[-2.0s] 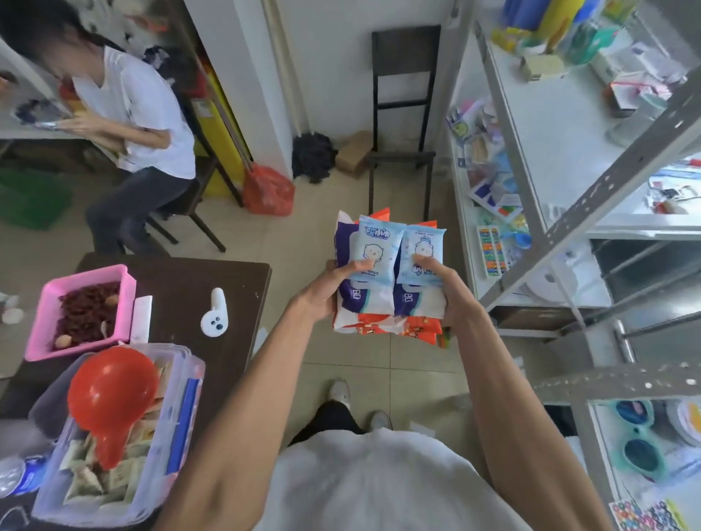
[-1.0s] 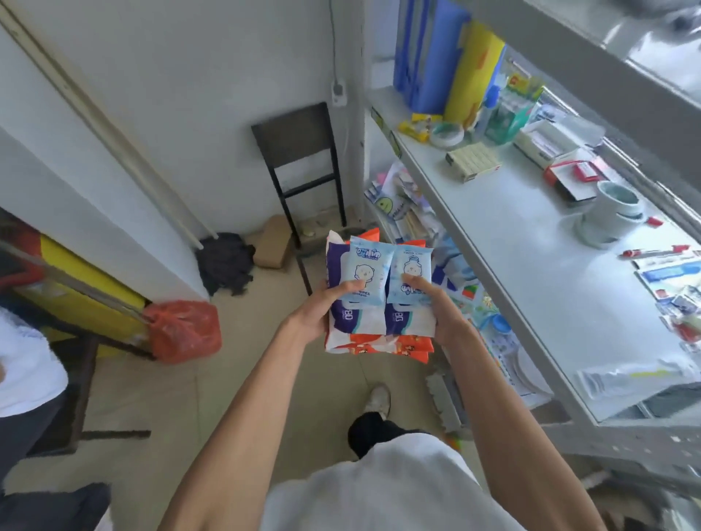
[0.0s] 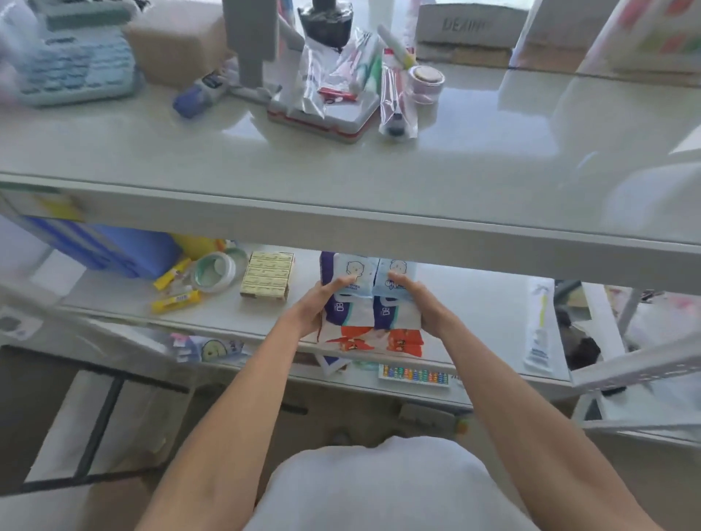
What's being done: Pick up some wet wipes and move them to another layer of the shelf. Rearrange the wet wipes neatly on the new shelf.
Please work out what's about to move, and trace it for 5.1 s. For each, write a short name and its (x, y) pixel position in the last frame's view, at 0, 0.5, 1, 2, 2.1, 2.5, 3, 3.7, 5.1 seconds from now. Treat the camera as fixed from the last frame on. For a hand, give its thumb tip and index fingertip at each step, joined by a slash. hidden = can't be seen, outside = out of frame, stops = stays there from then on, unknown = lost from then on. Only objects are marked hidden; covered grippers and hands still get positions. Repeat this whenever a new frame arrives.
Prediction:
orange and white wet wipe packs: (372, 338) (376, 341) (366, 298) (366, 298) (366, 298) (366, 298) (366, 298) (366, 298) (353, 291)
purple and white wet wipe pack: (343, 304) (354, 317) (442, 322) (515, 309) (515, 309) (515, 309) (515, 309) (463, 312) (432, 303)
purple and white wet wipe pack: (396, 309) (396, 315) (460, 313) (476, 314) stops
small light blue wipe pack: (355, 274) (364, 274) (423, 270) (456, 284) (459, 286) (521, 300) (519, 314) (506, 315) (506, 315)
small light blue wipe pack: (395, 277) (399, 274) (466, 272) (476, 290) (485, 290) (545, 311) (535, 322) (543, 320) (551, 325)
left hand: (358, 283)/(359, 283) (365, 284)/(336, 272) (427, 281)/(419, 273) (448, 301)/(436, 281) (452, 296)/(435, 281) (517, 309)/(497, 301) (502, 329)/(499, 292) (446, 314)/(436, 309) (331, 277)/(315, 278)
right hand: (383, 277)/(383, 286) (384, 280)/(408, 276) (461, 277)/(457, 272) (481, 291)/(473, 299) (491, 288)/(484, 301) (553, 309)/(549, 309) (545, 319)/(554, 327) (545, 316)/(575, 313) (381, 303)/(393, 302)

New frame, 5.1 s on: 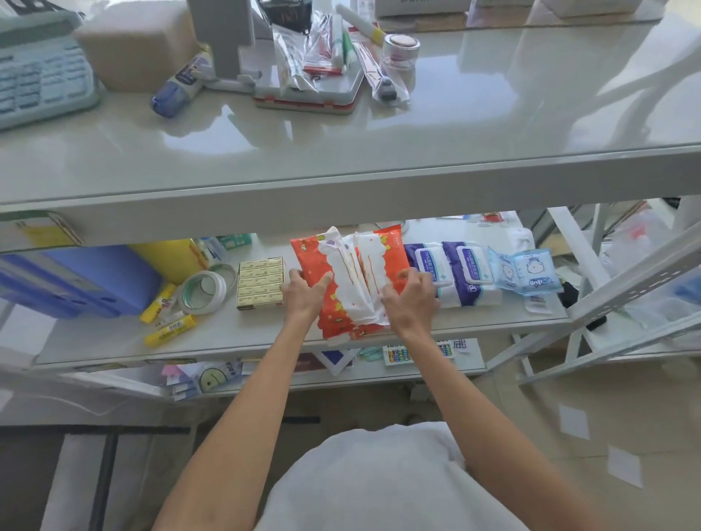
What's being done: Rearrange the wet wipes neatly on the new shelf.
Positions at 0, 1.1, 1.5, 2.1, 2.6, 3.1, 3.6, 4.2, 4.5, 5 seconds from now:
orange and white wet wipe packs: (353, 279) (330, 281) stops
purple and white wet wipe pack: (433, 274) (433, 274) (433, 274) (398, 262) (395, 267) (396, 277) stops
purple and white wet wipe pack: (472, 273) (472, 273) (472, 273) (472, 273) (437, 262) (436, 268) stops
small light blue wipe pack: (503, 270) (503, 270) (503, 270) (503, 270) (503, 270) (503, 270) (480, 266) (475, 268) stops
small light blue wipe pack: (536, 272) (536, 272) (536, 272) (536, 272) (536, 272) (536, 272) (532, 262) (497, 258) (505, 264) (505, 264)
toothbrush in clear wrapper: (529, 263) (529, 263) (529, 263) (529, 263) (529, 263) (529, 263) (529, 263) (529, 263) (518, 261) (520, 248)
left hand: (330, 269)/(312, 275) (314, 270)/(306, 264) (315, 265)/(305, 263) (408, 290)/(420, 263) (414, 300)/(414, 268) (464, 280)/(463, 253) (485, 298)/(491, 275) (471, 303)/(483, 272) (481, 310)/(501, 276) (479, 311)/(493, 282)
right hand: (385, 283)/(395, 280) (358, 288)/(366, 292) (357, 266)/(367, 249) (427, 280)/(423, 270) (433, 283)/(447, 263) (483, 275)/(494, 256) (519, 265)/(532, 254) (491, 266)/(509, 247) (521, 256)/(528, 265) (513, 235)/(521, 232)

